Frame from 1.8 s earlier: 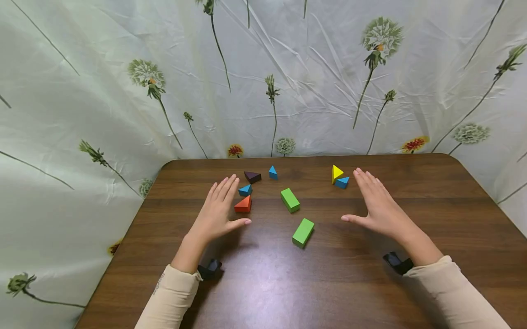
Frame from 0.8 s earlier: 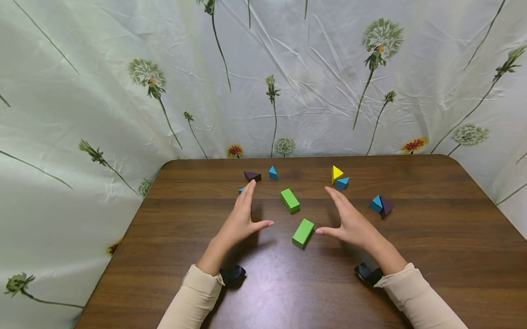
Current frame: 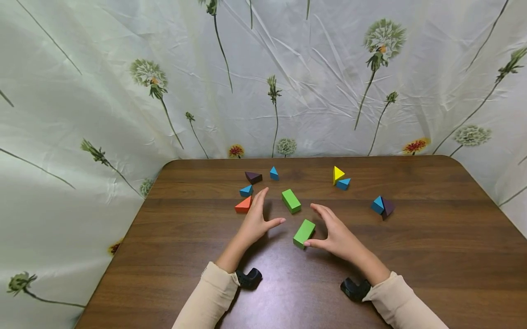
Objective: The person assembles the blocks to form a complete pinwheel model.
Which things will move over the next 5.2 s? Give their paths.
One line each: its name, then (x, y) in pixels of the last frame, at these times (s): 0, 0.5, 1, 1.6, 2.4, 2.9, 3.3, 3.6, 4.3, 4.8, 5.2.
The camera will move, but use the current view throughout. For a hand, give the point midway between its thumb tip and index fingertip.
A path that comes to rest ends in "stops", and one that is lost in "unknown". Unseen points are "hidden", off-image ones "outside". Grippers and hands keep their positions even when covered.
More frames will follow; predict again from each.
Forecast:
left hand: (274, 204) (281, 202) (287, 200) (290, 200) stops

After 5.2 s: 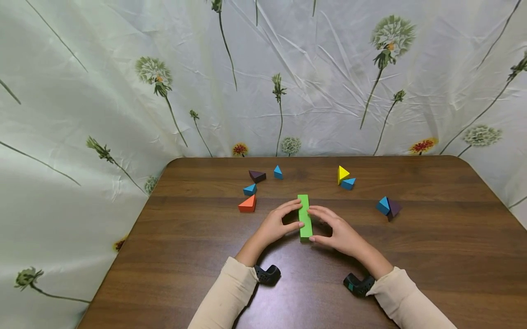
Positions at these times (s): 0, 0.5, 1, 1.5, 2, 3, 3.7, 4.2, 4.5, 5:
right hand: (307, 225) (326, 210) (353, 204) (364, 207) (374, 209) (381, 205) (379, 205) stops

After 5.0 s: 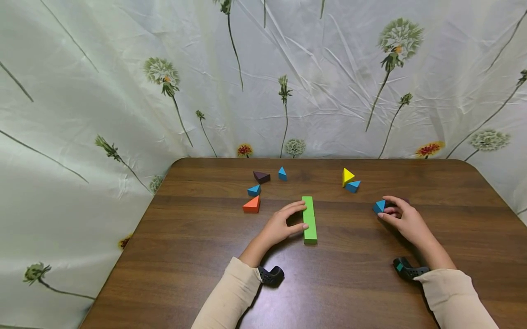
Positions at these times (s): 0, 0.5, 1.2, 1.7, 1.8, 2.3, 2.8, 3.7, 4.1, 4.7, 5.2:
small blue triangular block: (380, 207) (371, 199) (351, 190) (337, 190) (333, 190) (319, 193) (316, 192) (310, 194) stops
right hand: (381, 205) (373, 197) (352, 189) (336, 190) (333, 190) (320, 191) (315, 191) (308, 190) (306, 192) stops

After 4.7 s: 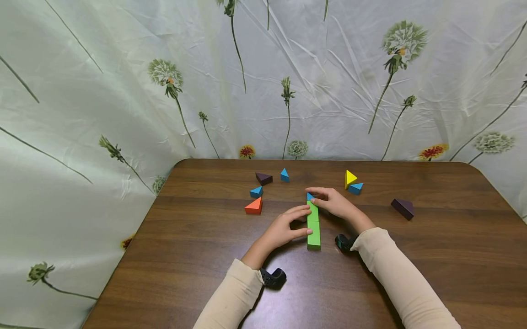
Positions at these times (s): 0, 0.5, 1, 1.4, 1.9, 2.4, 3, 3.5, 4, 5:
right hand: (307, 195) (306, 195) (308, 192) (321, 185) (351, 183) (381, 188) (401, 195) (408, 204) (410, 211) (409, 203)

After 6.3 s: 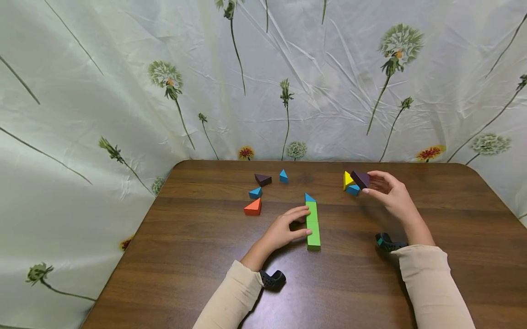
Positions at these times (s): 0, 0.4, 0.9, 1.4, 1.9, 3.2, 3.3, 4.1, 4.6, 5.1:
dark purple triangular block: (361, 179) (344, 179) (331, 186) (321, 193) (320, 196) stops
right hand: (366, 182) (348, 181) (334, 187) (325, 194) (323, 196) (319, 199) unknown

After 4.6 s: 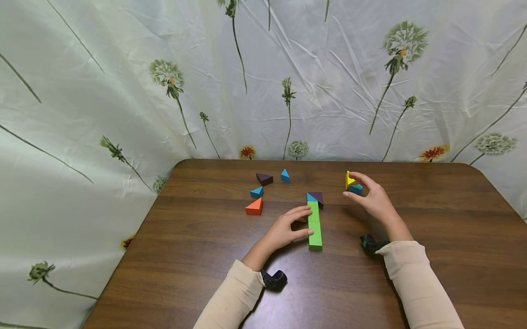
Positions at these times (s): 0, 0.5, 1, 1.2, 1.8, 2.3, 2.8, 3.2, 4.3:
small blue triangular block: (356, 188) (356, 188) (356, 189) (356, 188) (356, 187) (351, 183) (339, 181) (328, 182) (322, 186)
right hand: (345, 184) (356, 187) (358, 187) (358, 187) (359, 185) (352, 180) (340, 179) (330, 180) (322, 184)

